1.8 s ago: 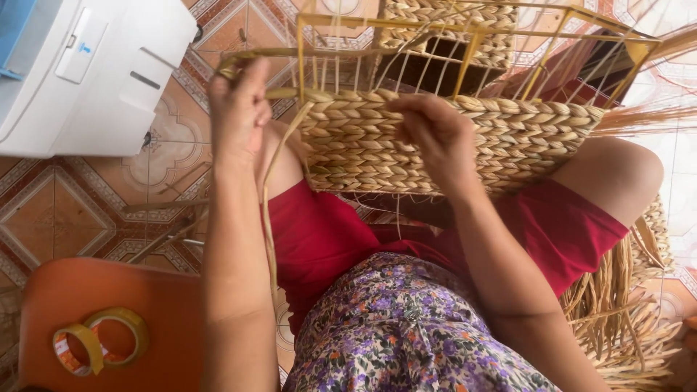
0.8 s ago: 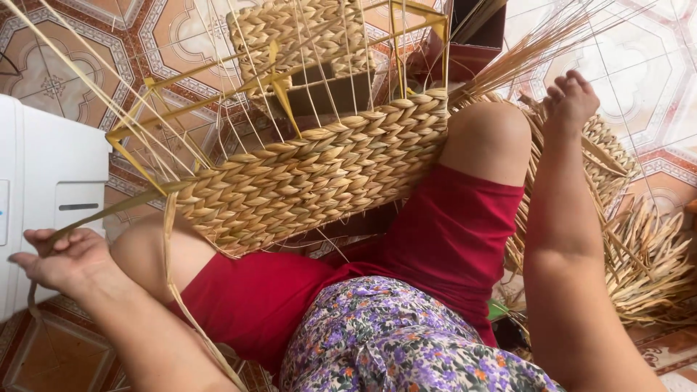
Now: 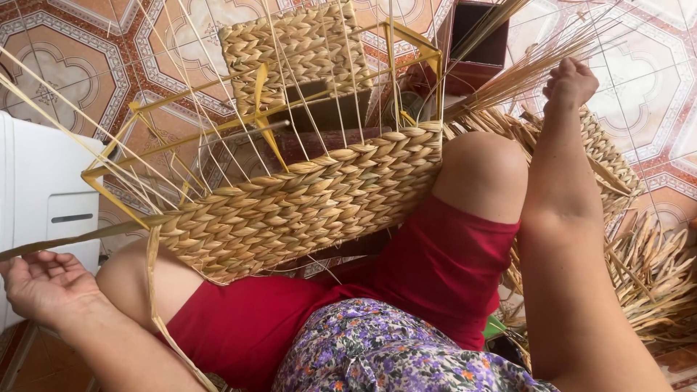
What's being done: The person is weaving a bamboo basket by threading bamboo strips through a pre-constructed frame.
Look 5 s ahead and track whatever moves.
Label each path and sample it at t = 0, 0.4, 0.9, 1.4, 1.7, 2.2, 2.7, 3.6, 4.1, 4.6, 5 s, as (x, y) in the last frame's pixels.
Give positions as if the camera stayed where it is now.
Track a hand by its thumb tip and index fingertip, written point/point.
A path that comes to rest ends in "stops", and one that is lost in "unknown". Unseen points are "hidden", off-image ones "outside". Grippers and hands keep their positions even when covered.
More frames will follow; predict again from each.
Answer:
woven basket on yellow wire frame: (294, 185) (294, 185) (294, 185) (294, 185) (294, 185) (294, 185) (294, 185) (294, 185) (299, 178) (315, 168) (314, 166)
thin pale bamboo strip: (566, 60) (576, 55) (500, 126) (369, 250) (308, 264) (283, 300) (257, 303) hidden hidden (153, 335) (159, 331)
olive-brown flat weaving strand: (38, 246) (38, 241) (113, 248) (113, 248) (113, 248) (113, 248) (113, 248) (113, 248) (113, 248) (113, 248) (105, 252)
light tan weaving strand: (156, 318) (156, 318) (156, 318) (156, 318) (156, 318) (156, 318) (156, 318) (156, 318) (194, 349) (238, 337) (226, 332)
left hand: (12, 263)/(8, 255) (10, 258)/(4, 255) (3, 306)/outside (340, 307)/(349, 286) (207, 320)/(215, 289) (231, 310)/(252, 286) (189, 319)/(224, 308) (172, 309)/(176, 272) (110, 314)/(74, 305) (153, 269)/(137, 267) (135, 249)/(134, 249)
right hand: (564, 61)/(560, 62) (577, 61)/(573, 60) (676, 50)/(677, 40) (326, 363)/(311, 349) (361, 244)/(340, 234) (279, 310)/(273, 308) (265, 327)/(260, 312) (30, 195)/(56, 214) (108, 221)/(94, 220) (127, 200)/(141, 201) (149, 220)/(155, 213)

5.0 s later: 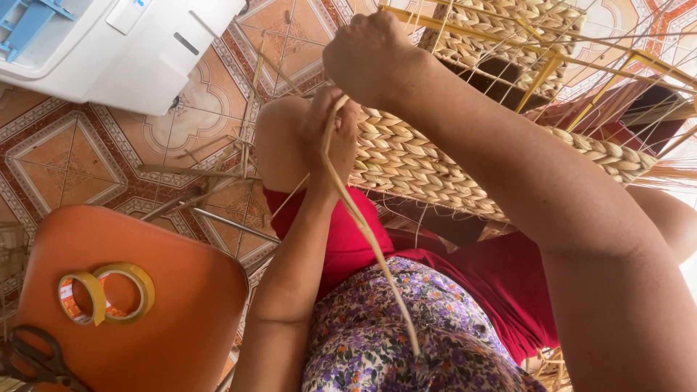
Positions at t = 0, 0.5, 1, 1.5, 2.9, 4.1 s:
woven basket on yellow wire frame: (501, 131) (498, 132) (498, 132) (498, 134) (499, 145) (502, 144)
thin pale bamboo strip: (305, 180) (307, 182) (302, 190) hidden (337, 170) (337, 170)
olive-brown flat weaving strand: (300, 83) (290, 79) (281, 75) (297, 20) (392, 220) (414, 176)
light tan weaving strand: (359, 220) (347, 223) (324, 218) (228, 100) (481, 166) (450, 126)
left hand: (352, 95)/(351, 94) (352, 105)/(344, 107) (346, 103)/(347, 103) (354, 84)/(342, 77) (374, 89)/(382, 92) (394, 85)/(399, 86)
right hand: (363, 79)/(376, 76) (355, 85)/(357, 76) (332, 76)/(338, 71) (345, 94)/(341, 99) (388, 204)/(378, 197) (446, 131)/(458, 132)

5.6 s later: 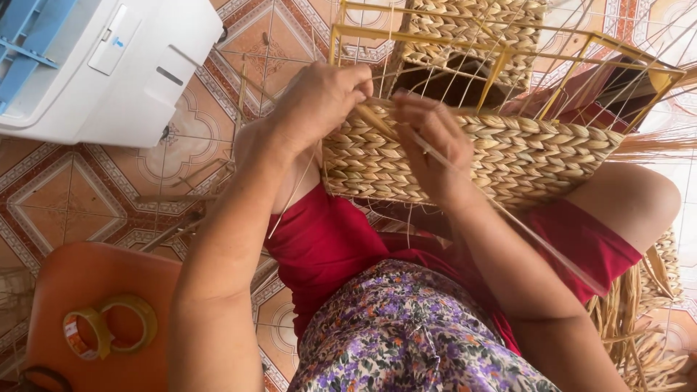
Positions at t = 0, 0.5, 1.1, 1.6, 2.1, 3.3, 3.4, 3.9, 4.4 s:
olive-brown flat weaving strand: (479, 194) (438, 111) (442, 74) (494, 141) (433, 116) (489, 108) (432, 96) (440, 115) (441, 104)
light tan weaving strand: (376, 120) (375, 117) (404, 115) (415, 197) (421, 174) (450, 171) (428, 131) (428, 131) (490, 208)
left hand: (364, 92)/(368, 98) (346, 73)/(349, 74) (382, 99)/(373, 100) (377, 87)/(375, 91) (389, 93)/(394, 96) (385, 78)/(393, 85) (385, 81)/(396, 87) (385, 86)/(380, 81) (420, 107)/(412, 106)
right hand: (394, 123)/(401, 114) (425, 119)/(441, 121) (407, 123)/(412, 119) (417, 121)/(403, 119) (439, 130)/(452, 125) (406, 105)/(407, 108) (440, 94)/(447, 80) (454, 123)/(465, 119) (452, 110)/(460, 102)

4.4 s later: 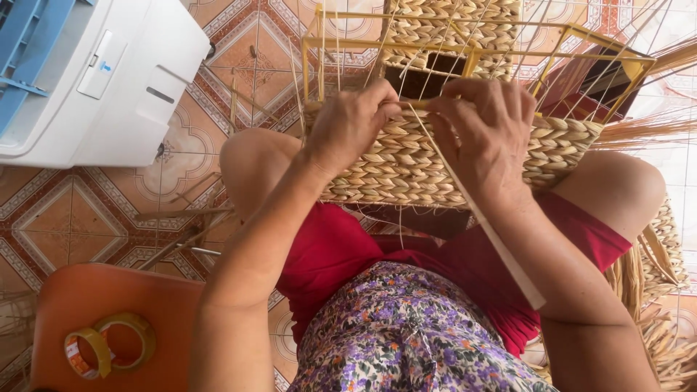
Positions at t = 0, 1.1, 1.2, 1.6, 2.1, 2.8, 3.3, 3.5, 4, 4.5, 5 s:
olive-brown flat weaving strand: (419, 105) (435, 145) (435, 145) (434, 118) (456, 145) (466, 162) stops
light tan weaving strand: (470, 205) (430, 112) (427, 112) (488, 133) hidden hidden hidden hidden hidden hidden hidden
long tan weaving strand: hidden hidden hidden hidden hidden hidden hidden hidden (668, 220) (533, 219) (499, 198)
left hand: (399, 109)/(392, 108) (393, 83)/(394, 85) (375, 90)/(370, 89) (412, 114)/(419, 99) (413, 96)/(410, 101) (342, 90)/(351, 82) (349, 138)/(354, 130) (346, 138)/(353, 130) (353, 142)/(359, 136) (496, 236)/(503, 199) (475, 230)/(474, 230)
right hand: (429, 110)/(436, 103) (451, 123)/(463, 120) (449, 124)/(454, 105) (455, 129)/(450, 129) (420, 115)/(421, 112) (687, 151)/(676, 142) (569, 212)/(573, 211) (576, 222)/(575, 227) (656, 252)/(649, 249) (522, 255)/(526, 249) (569, 178)/(551, 156)

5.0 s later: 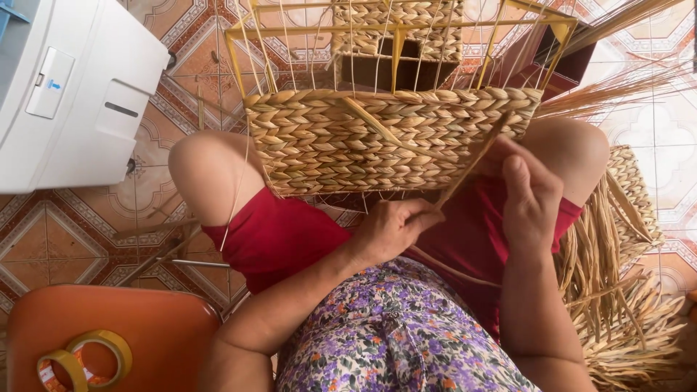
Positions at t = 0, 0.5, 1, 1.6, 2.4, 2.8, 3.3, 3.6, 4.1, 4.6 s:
olive-brown flat weaving strand: (387, 133) (387, 133) (387, 133) (342, 121) (358, 71) (382, 84) (384, 97) (392, 100) (400, 113) (408, 128)
long tan weaving strand: (457, 183) (611, 63) (484, 120) (510, 118) (513, 118) (537, 118) (537, 118) (539, 107) (405, 31) (505, 2)
left hand: (436, 217)/(437, 217) (346, 128)/(348, 118) (351, 100)/(347, 98) (348, 87)/(343, 88) (359, 91)/(361, 90) (371, 91)/(371, 93) (353, 83)/(354, 86) (396, 108)/(400, 93) (388, 103)/(386, 101) (387, 83)/(390, 91)
right hand: (512, 156)/(496, 136) (612, 99)/(604, 84) (378, 95)/(387, 90) (361, 100)/(371, 91) (384, 70)/(383, 71) (418, 88)/(422, 66) (409, 122)/(427, 99) (419, 115)/(421, 103) (394, 79)/(400, 69) (410, 72)/(411, 36)

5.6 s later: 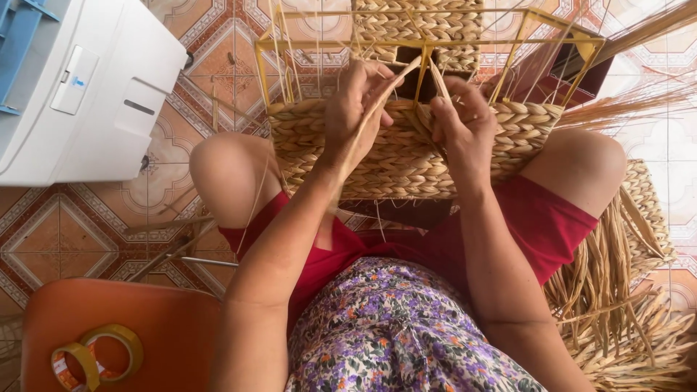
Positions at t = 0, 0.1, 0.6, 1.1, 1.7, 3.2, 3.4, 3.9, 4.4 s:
long tan weaving strand: (403, 74) (406, 64) (439, 81) (483, 105) (567, 133) (582, 172) (584, 179) (524, 92) (571, 90)
left hand: (386, 84)/(389, 79) (383, 79)/(387, 73) (303, 114)/(305, 106) (310, 119)/(311, 112) (326, 114)/(330, 107) (439, 88)/(442, 92) (428, 77)/(430, 84) (442, 91)/(435, 93) (444, 87)/(443, 81)
right hand: (446, 97)/(441, 89) (452, 99)/(444, 96) (491, 113)/(484, 115) (549, 130)/(540, 127) (613, 144)/(615, 130) (485, 119)/(504, 119) (469, 125)/(491, 108) (463, 115)/(467, 109) (533, 99)/(515, 101)

